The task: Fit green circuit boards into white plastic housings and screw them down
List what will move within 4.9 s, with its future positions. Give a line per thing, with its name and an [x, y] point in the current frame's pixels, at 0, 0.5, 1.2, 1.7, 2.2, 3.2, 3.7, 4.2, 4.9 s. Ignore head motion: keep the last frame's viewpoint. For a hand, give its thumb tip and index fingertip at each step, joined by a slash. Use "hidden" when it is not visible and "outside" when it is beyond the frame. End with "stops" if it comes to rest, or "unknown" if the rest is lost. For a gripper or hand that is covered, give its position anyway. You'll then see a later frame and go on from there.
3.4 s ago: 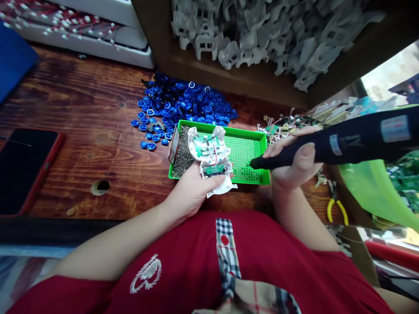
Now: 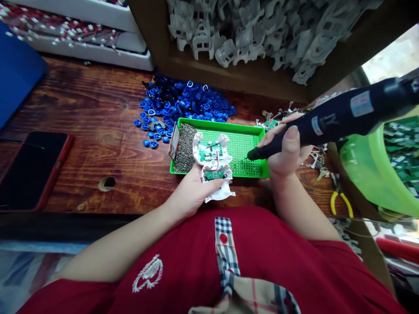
black electric screwdriver: [340, 118] [344, 124] hidden hidden hidden [325, 116] [328, 133] [306, 172] [300, 179]
white plastic housing with two wired circuit boards: [214, 166] [219, 168] [233, 179] [233, 180] [223, 170] [209, 158] [215, 162] [220, 164] [219, 165]
left hand: [228, 181]/[222, 164] [232, 185]/[227, 165] [243, 196]/[243, 174] [242, 196]/[241, 168] [235, 186]/[230, 166] [228, 173]/[220, 149] [231, 178]/[224, 158] [234, 182]/[227, 158] [232, 185]/[224, 161]
right hand: [291, 131]/[284, 123] [300, 129]/[294, 121] unknown

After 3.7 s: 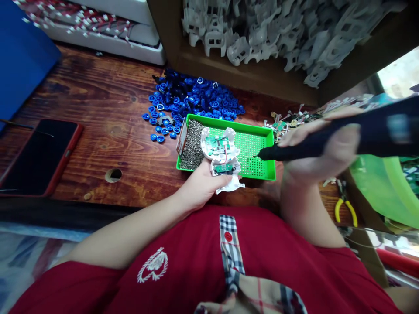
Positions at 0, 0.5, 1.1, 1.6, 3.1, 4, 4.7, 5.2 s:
black electric screwdriver: [347, 137] [338, 172] [331, 177] [346, 150] [350, 223] [343, 250] [384, 202] [413, 217]
white plastic housing with two wired circuit boards: [222, 160] [227, 162] [226, 164] [217, 157] [233, 168] [233, 170] [235, 172] [233, 174]
left hand: [238, 177]/[232, 156] [241, 181]/[235, 157] [238, 184]/[231, 160] [237, 175]/[231, 155] [247, 191]/[239, 157] [246, 194]/[238, 156] [247, 197]/[250, 179] [242, 197]/[237, 165]

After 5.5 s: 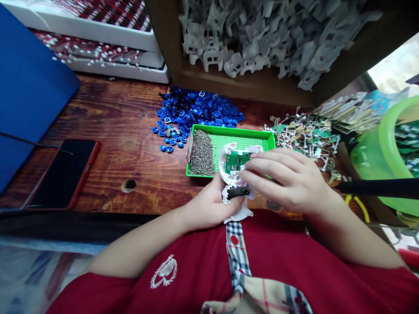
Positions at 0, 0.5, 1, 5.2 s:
left hand: [247, 198]/[244, 167] [243, 202]/[247, 172] [241, 206]/[249, 181] outside
right hand: [253, 182]/[244, 178] [255, 190]/[247, 189] [258, 195]/[250, 190] unknown

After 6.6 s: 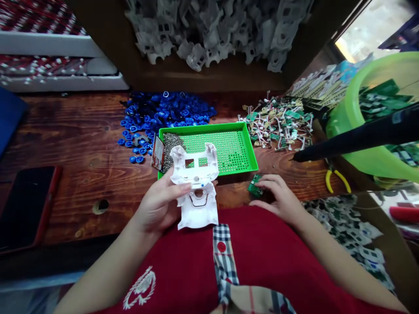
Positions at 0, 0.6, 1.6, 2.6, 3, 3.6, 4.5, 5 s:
white plastic housing: [196, 185] [196, 174] [206, 182] [182, 183] [169, 185] [171, 178] [166, 170] [172, 170]
green circuit board: [256, 186] [261, 183] [205, 165] [176, 161] [163, 166] [163, 161] [155, 158] [162, 157]
left hand: [195, 187]/[195, 156] [208, 183]/[192, 152] [216, 187]/[203, 160] [179, 169]/[178, 159] [165, 203]/[168, 167] [173, 198]/[171, 158] [190, 188]/[175, 155] [190, 185]/[174, 153]
right hand: [258, 200]/[259, 186] [269, 194]/[267, 188] [213, 180]/[211, 177] [209, 141]/[209, 139] [209, 114]/[213, 112] [214, 114]/[217, 110] [190, 182]/[189, 172] [188, 184]/[187, 177]

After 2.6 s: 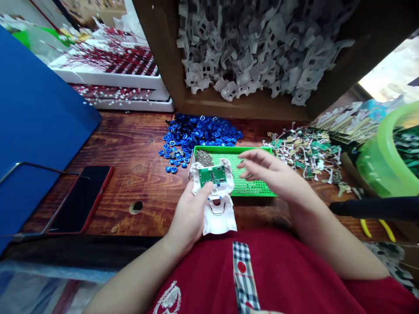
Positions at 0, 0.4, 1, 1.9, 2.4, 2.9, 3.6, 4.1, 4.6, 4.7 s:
white plastic housing: [215, 195] [205, 196] [207, 190] [205, 182] [208, 183] [211, 186] [210, 186] [213, 187] [196, 182] [192, 181]
green circuit board: [212, 175] [203, 178] [202, 174] [197, 170] [201, 170] [206, 173] [204, 174] [208, 174] [190, 169] [187, 169]
small blue plastic button: hidden hidden hidden [218, 188] [215, 191] [215, 196] [215, 195] [237, 200] [258, 205] [258, 205]
left hand: [215, 183]/[213, 174] [203, 212]/[204, 180] [209, 208]/[206, 171] [224, 202]/[212, 169] [223, 199]/[210, 168] [226, 198]/[218, 172] [225, 201]/[216, 176] [226, 207]/[217, 173] [210, 197]/[199, 171] [207, 194]/[196, 168]
right hand: [242, 162]/[241, 159] [237, 136]/[240, 134] [241, 136]/[244, 133] [221, 196]/[221, 187] [221, 197]/[219, 191] [220, 198]/[218, 193] [220, 200]/[220, 194] [222, 202]/[220, 199] [270, 201]/[268, 199] [276, 206]/[272, 205]

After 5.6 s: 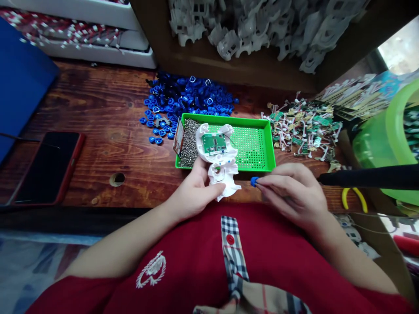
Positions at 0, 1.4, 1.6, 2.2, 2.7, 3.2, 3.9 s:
white plastic housing: [219, 160] [211, 158] [210, 156] [209, 155] [208, 155] [219, 163] [218, 171]
green circuit board: [214, 143] [209, 141] [208, 140] [207, 140] [207, 141] [218, 150] [220, 154]
small blue plastic button: [254, 181] [210, 166] [209, 165] [208, 164] [208, 164] [211, 169] [216, 177]
left hand: [230, 184]/[220, 151] [219, 168]/[214, 148] [218, 166]/[212, 146] [218, 165]/[211, 143] [219, 165]/[211, 145] [227, 167]/[227, 162] [193, 202]/[194, 164]
right hand: [258, 188]/[255, 181] [263, 164]/[264, 166] [262, 160]/[264, 164] [251, 158]/[252, 157] [260, 156]/[258, 154] [293, 142]/[290, 144] [282, 143]/[286, 142]

